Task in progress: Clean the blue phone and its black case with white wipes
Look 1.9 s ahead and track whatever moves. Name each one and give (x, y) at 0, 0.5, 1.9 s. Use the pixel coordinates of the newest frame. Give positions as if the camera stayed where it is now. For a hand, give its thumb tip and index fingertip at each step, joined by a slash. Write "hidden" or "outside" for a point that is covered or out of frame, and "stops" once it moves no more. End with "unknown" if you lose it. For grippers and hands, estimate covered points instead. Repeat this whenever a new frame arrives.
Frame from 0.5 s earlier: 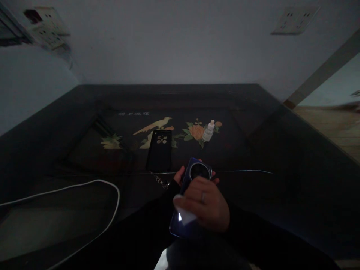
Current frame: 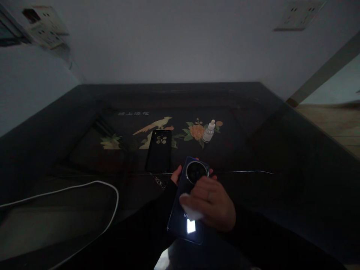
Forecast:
white wipe: (191, 210) (198, 204) (216, 205)
right hand: (185, 206)/(181, 204) (192, 204)/(187, 203) (212, 202)/(205, 198)

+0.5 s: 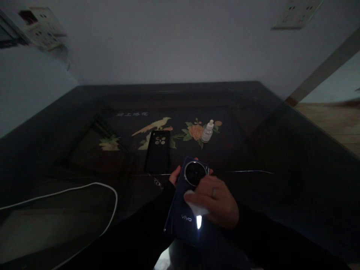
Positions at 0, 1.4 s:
white wipe: (196, 205) (214, 206)
right hand: (190, 205)/(185, 204) (211, 203)/(204, 199)

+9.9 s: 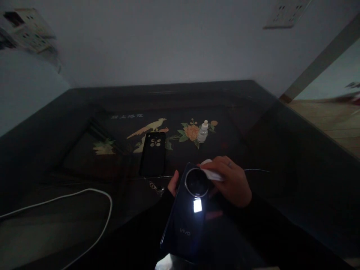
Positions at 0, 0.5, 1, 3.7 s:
white wipe: (210, 172) (196, 190) (205, 175) (194, 198)
right hand: (207, 174)/(201, 169) (198, 184)/(189, 182) (203, 176)/(196, 173) (197, 189)/(188, 187)

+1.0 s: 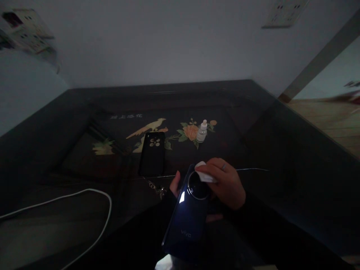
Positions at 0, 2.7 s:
white wipe: (205, 174) (193, 197)
right hand: (203, 175)/(195, 172) (196, 188)/(188, 186)

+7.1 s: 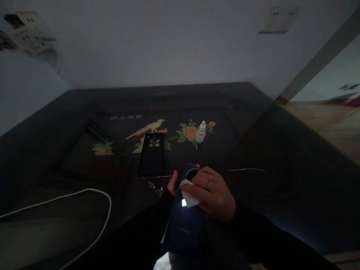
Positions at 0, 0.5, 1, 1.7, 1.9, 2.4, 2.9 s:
blue smartphone: hidden hidden (185, 205) (180, 199) (178, 191) (176, 166) (192, 165)
white wipe: (189, 194) (202, 175) (217, 152) (215, 155) (215, 157) (224, 159) (224, 159)
right hand: (192, 186)/(185, 183) (198, 176)/(192, 173) (214, 154)/(209, 151) (211, 165)/(206, 154) (207, 166)/(204, 155) (172, 192)/(183, 153) (193, 166)/(195, 147)

